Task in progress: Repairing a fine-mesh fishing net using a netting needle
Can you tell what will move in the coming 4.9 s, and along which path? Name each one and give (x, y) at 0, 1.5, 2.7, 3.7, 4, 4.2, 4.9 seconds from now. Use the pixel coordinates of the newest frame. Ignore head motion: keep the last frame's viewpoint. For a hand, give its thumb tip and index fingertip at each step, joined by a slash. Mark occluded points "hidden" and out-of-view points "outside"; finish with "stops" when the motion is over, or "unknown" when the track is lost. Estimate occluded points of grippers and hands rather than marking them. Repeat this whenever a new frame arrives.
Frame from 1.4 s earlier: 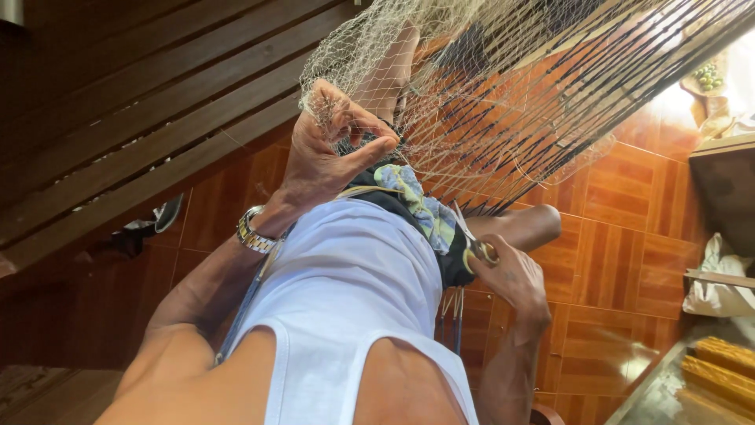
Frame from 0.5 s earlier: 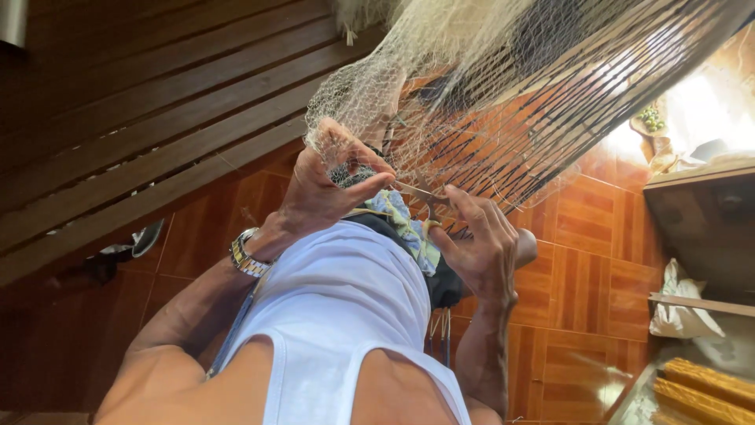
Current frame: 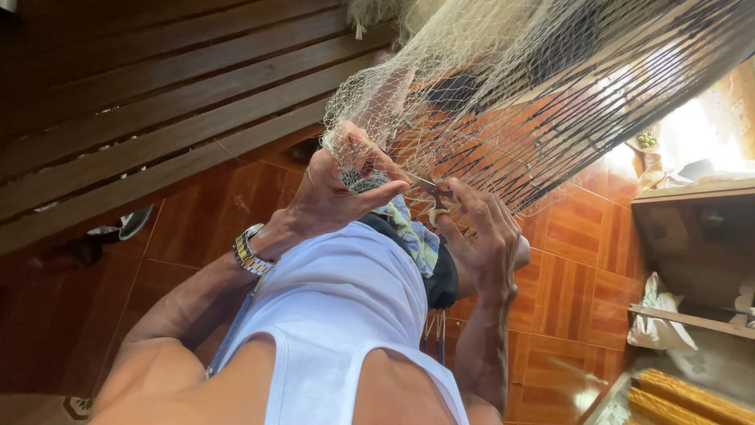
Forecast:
fine-mesh white fishing net: (419, 77) (413, 70) (424, 38) (438, 47) (452, 41) (457, 42) (463, 44)
yellow-handled scissors: (434, 192) (417, 250) (424, 251) stops
yellow netting needle: (379, 209) (379, 209) (379, 219) (565, 339) (599, 321) (616, 290) (597, 373)
left hand: (402, 180)/(366, 176) (376, 142)/(371, 133) (360, 139)/(341, 141) (371, 146)/(356, 166) (372, 148)/(362, 178) (376, 152)/(372, 180) (372, 150)/(378, 177)
right hand: (434, 212)/(450, 179) (427, 242)/(430, 230) (365, 227)/(362, 216) (567, 344)/(561, 325) (594, 325)/(602, 313) (587, 304)/(598, 290) (524, 306)/(524, 299)

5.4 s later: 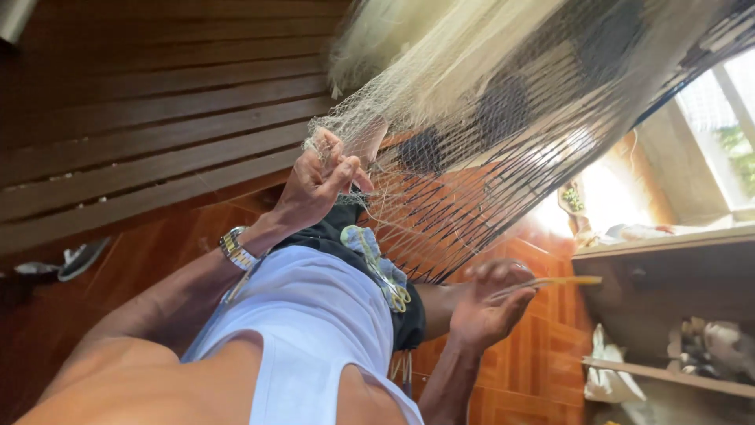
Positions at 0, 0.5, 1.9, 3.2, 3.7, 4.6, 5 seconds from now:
fine-mesh white fishing net: (425, 73) (425, 66) (408, 94) (392, 91) (393, 95) (393, 100) (404, 106)
yellow netting needle: (540, 283) (594, 264) (520, 230) (564, 296) (540, 261) (577, 271) (577, 288)
left hand: (354, 160)/(346, 181) (355, 162)/(359, 190) (335, 158)/(325, 165) (330, 136)/(317, 145) (329, 138)/(317, 148) (339, 149)/(330, 164) (357, 172)/(338, 178)
right hand: (527, 293)/(512, 272) (556, 280)/(580, 263) (503, 242)/(512, 230) (555, 313)/(547, 282) (536, 269)/(529, 255) (572, 283)/(560, 272) (556, 293)/(574, 307)

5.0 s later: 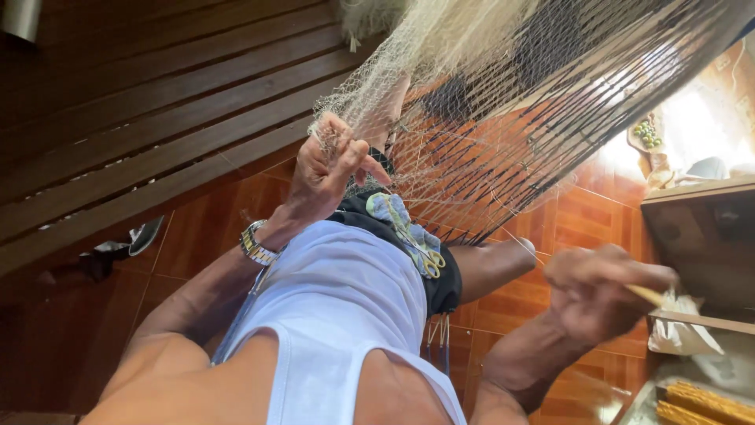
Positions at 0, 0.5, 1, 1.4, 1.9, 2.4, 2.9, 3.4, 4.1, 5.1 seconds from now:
fine-mesh white fishing net: (413, 57) (423, 55) (425, 53) (419, 53) (416, 51) (413, 53) (423, 50) (418, 47) (402, 51) (426, 42)
yellow netting needle: (631, 288) (445, 181) (427, 169) (425, 168) (424, 169) (414, 172) (387, 179) (371, 184) (471, 265) (593, 356)
left hand: (364, 144)/(345, 153) (372, 155)/(370, 173) (370, 155)/(367, 172) (367, 154)/(366, 169) (369, 154)/(373, 175) (374, 158)/(360, 165) (385, 168)/(374, 186) (377, 155)/(368, 158) (360, 161)/(374, 176) (401, 181)/(387, 163)
right hand: (610, 273)/(632, 293) (466, 189)/(452, 179) (450, 177)/(435, 168) (449, 177)/(433, 165) (446, 177)/(432, 166) (438, 179)/(421, 168) (399, 192)/(392, 173) (378, 185)/(371, 169) (483, 299)/(483, 276) (585, 375)/(582, 373)

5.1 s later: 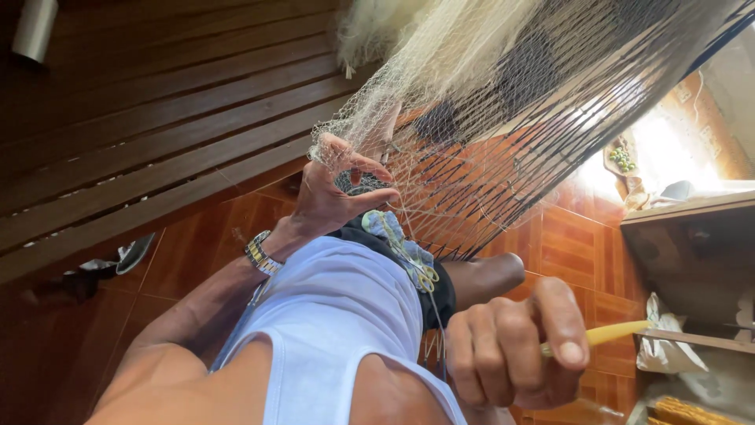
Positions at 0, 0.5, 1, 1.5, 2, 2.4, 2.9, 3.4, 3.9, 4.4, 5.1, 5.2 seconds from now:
yellow netting needle: (578, 340) (504, 336) (396, 207) (404, 168) (401, 167) (392, 174) (386, 207) (442, 272) (480, 245) (427, 223) (429, 244) (428, 247)
left hand: (396, 195)/(382, 177) (387, 176)/(375, 173) (366, 157)/(361, 169) (362, 153)/(349, 159) (364, 155)/(347, 162) (364, 160)/(346, 164) (365, 157)/(345, 161) (360, 158)/(346, 163) (364, 159)/(348, 163) (367, 161)/(350, 159) (366, 170)/(353, 163) (366, 169)/(352, 160)
right hand: (572, 357)/(569, 356) (498, 352)/(479, 357) (412, 217)/(401, 209) (424, 177)/(409, 166) (420, 177)/(407, 163) (414, 181)/(395, 169) (380, 201)/(370, 173) (444, 292)/(428, 242) (492, 238)/(466, 211) (423, 231)/(394, 211) (420, 250)/(388, 241) (419, 254)/(387, 245)

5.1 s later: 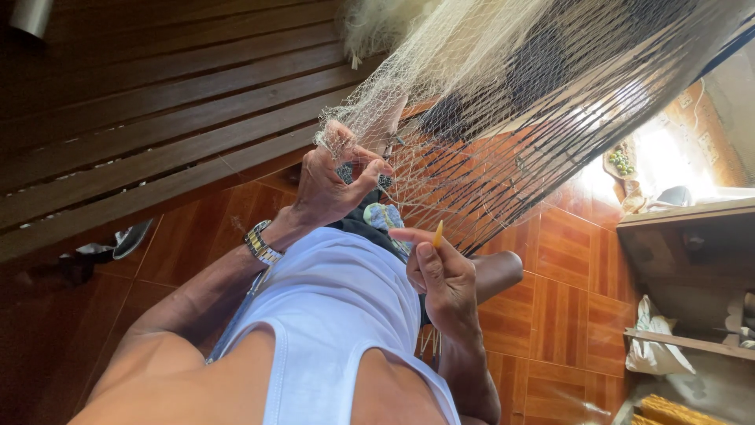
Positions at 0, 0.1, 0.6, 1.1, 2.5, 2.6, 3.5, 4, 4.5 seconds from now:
yellow netting needle: (438, 238) (437, 242) (428, 255) (401, 262) (375, 259) (372, 260) (417, 181) (422, 165) (408, 174)
left hand: (376, 162)/(363, 154) (376, 161)/(362, 151) (382, 163)/(360, 155) (376, 161)/(358, 159) (388, 172)/(376, 169) (386, 166)/(361, 166) (376, 156)/(363, 170) (380, 166)/(363, 173) (381, 165)/(358, 170)
right hand: (429, 245)/(396, 234) (427, 248)/(395, 238) (408, 262)/(387, 248) (379, 258)/(362, 246) (365, 248)/(348, 237) (363, 251)/(346, 235) (429, 188)/(423, 165) (433, 168)/(431, 143) (414, 180)/(414, 157)

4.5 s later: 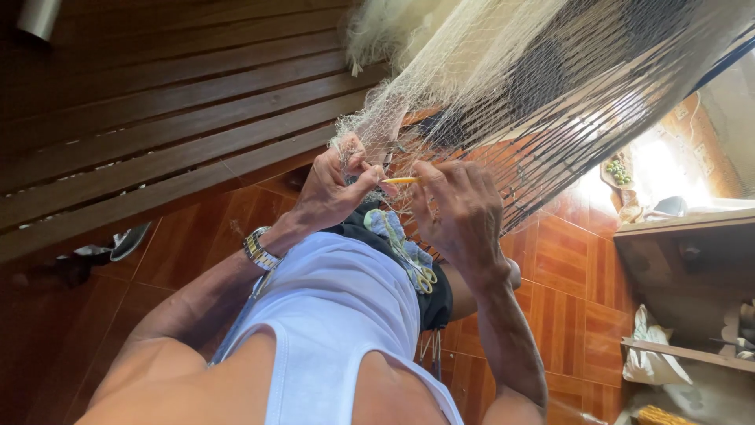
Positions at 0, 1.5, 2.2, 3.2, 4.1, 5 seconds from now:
fine-mesh white fishing net: (434, 65) (430, 70) (425, 75) (418, 79) (421, 76) (417, 90)
yellow netting needle: (407, 181) (455, 238) (400, 262) (391, 261) (366, 276) (356, 282)
right hand: (413, 186)/(414, 164) (455, 246)/(439, 240) (394, 265)/(388, 260) (381, 258)/(377, 274) (358, 274)/(360, 284) (349, 279)/(359, 290)

